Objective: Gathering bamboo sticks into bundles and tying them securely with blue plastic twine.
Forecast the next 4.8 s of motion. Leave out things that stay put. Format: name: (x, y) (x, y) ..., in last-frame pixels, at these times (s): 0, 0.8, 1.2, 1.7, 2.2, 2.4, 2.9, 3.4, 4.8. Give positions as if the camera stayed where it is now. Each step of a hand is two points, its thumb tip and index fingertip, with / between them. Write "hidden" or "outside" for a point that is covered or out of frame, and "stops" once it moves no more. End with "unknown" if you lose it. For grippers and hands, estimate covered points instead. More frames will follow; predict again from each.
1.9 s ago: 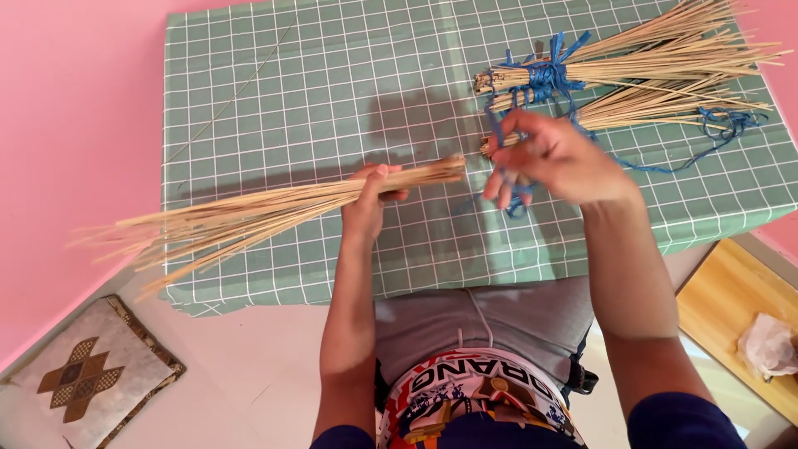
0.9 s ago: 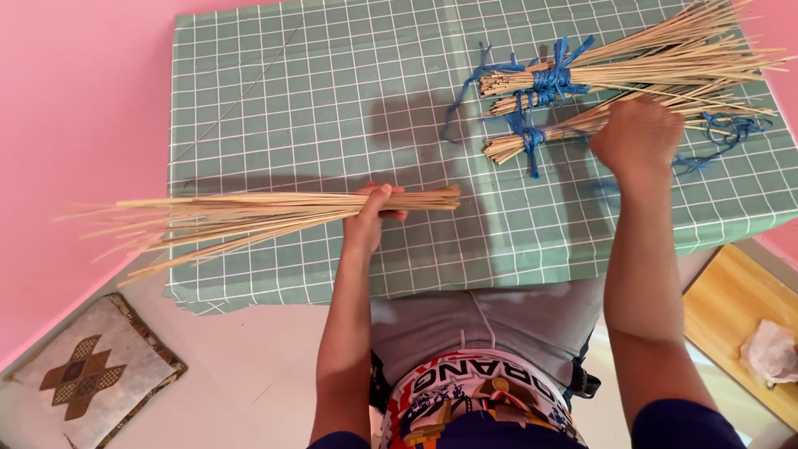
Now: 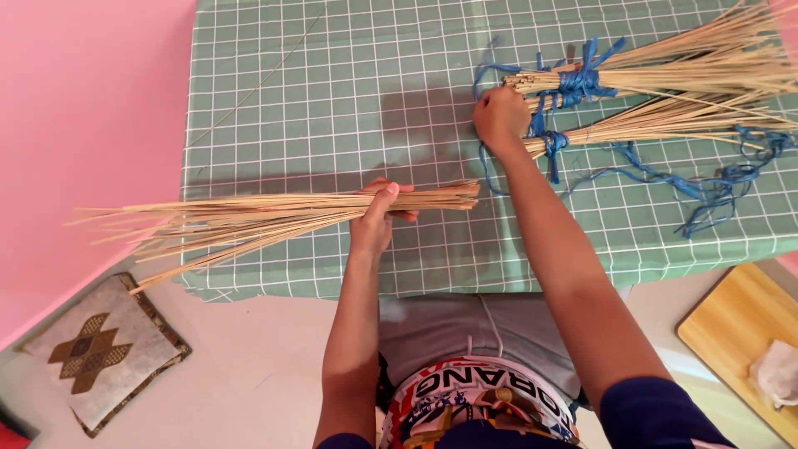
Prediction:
bundle of bamboo sticks: (299, 213) (368, 189) (367, 189) (362, 196) (355, 195) (330, 200) (360, 192) (331, 192) (352, 184)
length of blue plastic twine: (574, 187) (578, 199) (578, 196) (579, 197) (576, 200) (572, 234) (487, 171) (462, 198) (465, 175)
left hand: (395, 186)/(410, 187) (449, 163)/(458, 168) (452, 167)/(459, 171) (444, 167)/(458, 172) (435, 158)/(454, 162) (417, 147)/(432, 149) (442, 177)/(463, 185) (435, 153)/(451, 153) (419, 166)/(442, 175)
right hand: (483, 102)/(483, 108) (496, 140)/(482, 148) (485, 157)/(477, 160) (470, 175)/(472, 177) (469, 179)/(467, 178) (472, 204)/(466, 193) (497, 154)/(489, 153) (472, 212)/(465, 208) (500, 140)/(480, 144)

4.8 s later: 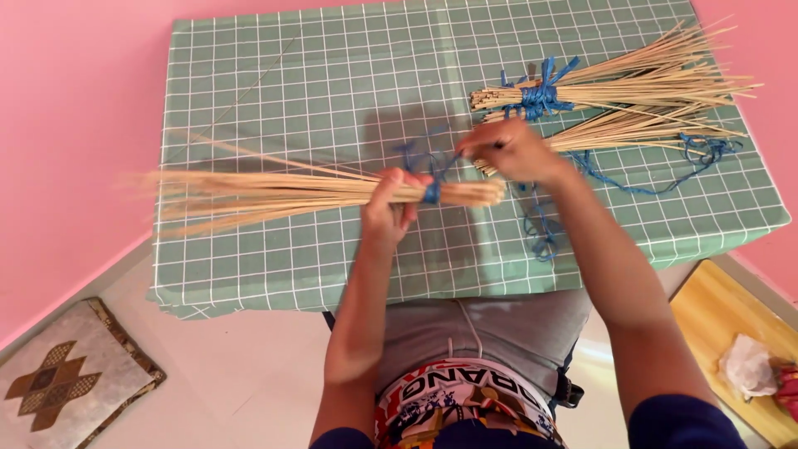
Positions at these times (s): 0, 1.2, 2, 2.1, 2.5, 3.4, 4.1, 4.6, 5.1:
bundle of bamboo sticks: (330, 192) (287, 172) (299, 190) (314, 195) (292, 192) (332, 197) (306, 182) (322, 171) (343, 130)
length of blue plastic twine: (439, 181) (432, 174) (451, 194) (459, 216) (450, 206) (433, 182) (448, 214) (448, 208) (467, 205)
left hand: (394, 173)/(417, 182) (402, 148)/(415, 157) (420, 173)/(437, 181) (425, 195)/(440, 207) (428, 184)/(438, 200) (390, 165)/(408, 176) (423, 188)/(431, 174) (434, 190)/(431, 184) (425, 198)/(411, 180)
right hand: (470, 148)/(451, 151) (451, 211)/(438, 210) (504, 148)/(501, 143) (507, 141)/(496, 148) (475, 201)/(477, 205) (444, 213)/(453, 209) (460, 205)/(463, 204) (463, 196)/(464, 202) (486, 189)/(479, 199)

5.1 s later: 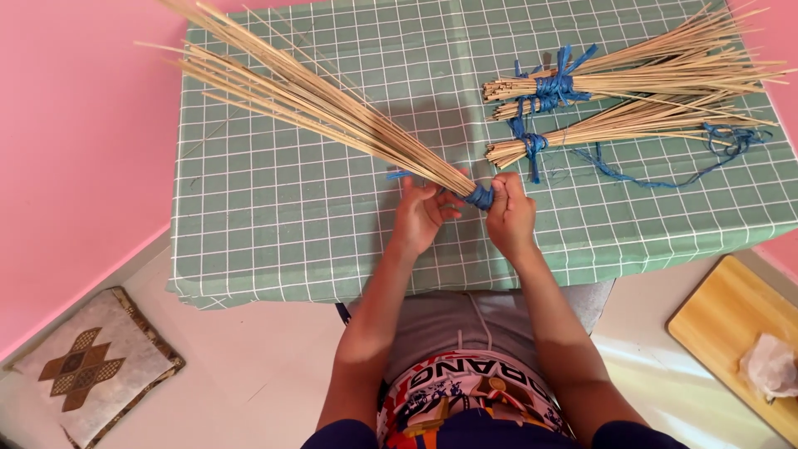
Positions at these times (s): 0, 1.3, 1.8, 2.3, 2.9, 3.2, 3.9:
bundle of bamboo sticks: (355, 122) (339, 159) (346, 177) (351, 180) (349, 174) (348, 180) (341, 181)
length of blue plastic twine: (480, 197) (476, 201) (469, 188) (462, 186) (458, 189) (457, 187) (452, 184)
left hand: (437, 190)/(423, 172) (452, 221)/(445, 161) (472, 198)/(456, 160) (456, 177)/(451, 172) (441, 168)/(446, 169) (444, 169)/(446, 162) (443, 170)/(440, 171)
right hand: (500, 181)/(493, 190) (493, 182)/(486, 193) (480, 173)/(473, 187) (472, 175)/(470, 183) (470, 166)/(475, 162) (473, 169)/(488, 162) (454, 187)/(457, 179)

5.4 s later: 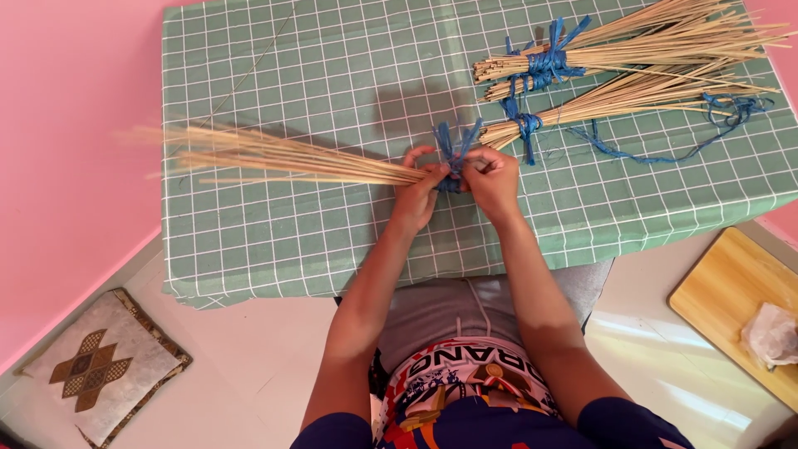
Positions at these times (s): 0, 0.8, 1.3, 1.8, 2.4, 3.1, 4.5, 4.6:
bundle of bamboo sticks: (330, 163) (323, 165) (330, 182) (325, 179) (319, 182) (326, 184) (533, 120) (539, 122)
length of blue plastic twine: (451, 176) (451, 179) (460, 176) (466, 179) (457, 177) (441, 157) (434, 245) (437, 239)
left hand: (448, 167)/(435, 148) (451, 170)/(446, 164) (450, 173)/(443, 166) (462, 173)/(451, 161) (457, 164)/(455, 152) (425, 137)/(420, 130) (478, 209)/(483, 188) (480, 214)/(475, 175)
right hand: (463, 163)/(460, 160) (455, 162)/(459, 163) (453, 155)/(459, 151) (454, 158)/(461, 150) (461, 161)/(463, 155) (447, 175)/(451, 175) (495, 138)/(475, 130) (505, 128)/(501, 130)

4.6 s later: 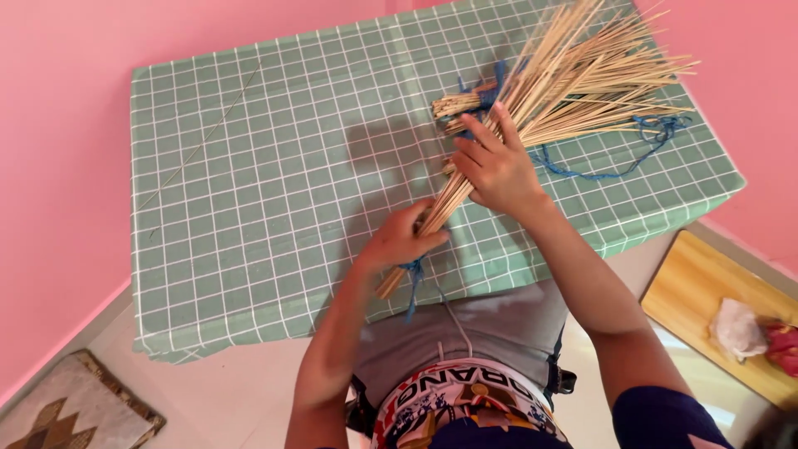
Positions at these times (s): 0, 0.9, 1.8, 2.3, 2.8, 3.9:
bundle of bamboo sticks: (489, 150) (529, 161) (559, 122) stops
length of blue plastic twine: (411, 264) (410, 198) (467, 140) stops
bamboo bundle with blue knot: (571, 121) (571, 121) (565, 133) (564, 138) (577, 128) (564, 138)
left hand: (448, 237)/(441, 201) (327, 182)/(350, 164) (328, 210)/(332, 205) (364, 217)/(367, 215) (375, 221)/(378, 218) (239, 202)/(257, 194)
right hand: (461, 158)/(457, 159) (489, 163)/(499, 165) (536, 143)/(536, 142) (520, 141)/(519, 135) (523, 123)/(526, 118) (522, 150)/(516, 141)

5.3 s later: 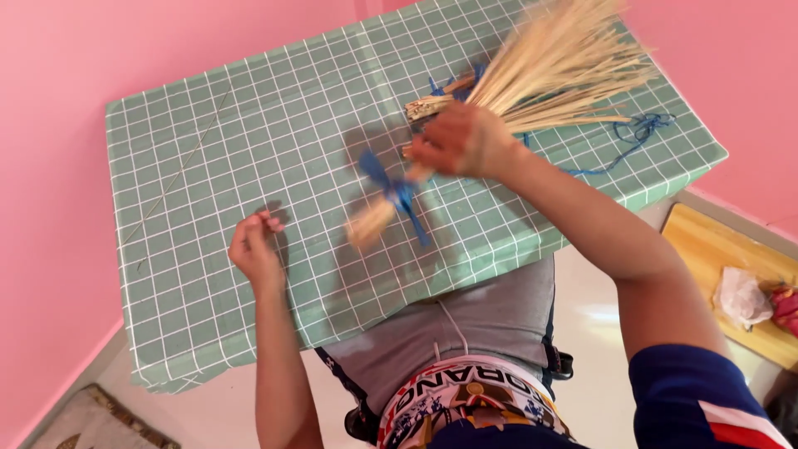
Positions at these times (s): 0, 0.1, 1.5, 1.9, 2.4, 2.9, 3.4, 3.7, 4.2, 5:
bamboo bundle with blue knot: (480, 112) (444, 132) (534, 261) (478, 290) (495, 242) (440, 138) (442, 133) (454, 124) (389, 142) (323, 237)
left hand: (253, 219)/(265, 220) (278, 214)/(299, 197) (267, 255)/(247, 249) (272, 276)/(260, 277) (366, 269)/(380, 263) (407, 287)/(406, 264) (307, 255)/(303, 231) (247, 243)/(273, 224) (351, 188)/(352, 159) (293, 205)/(307, 205)
right hand: (420, 148)/(423, 148) (412, 196)/(421, 188) (559, 301)/(546, 253) (482, 316)/(463, 271) (522, 277)/(505, 225) (462, 175)/(446, 127) (454, 163)/(451, 139) (463, 156)/(462, 136) (398, 180)/(393, 144) (391, 217)/(391, 211)

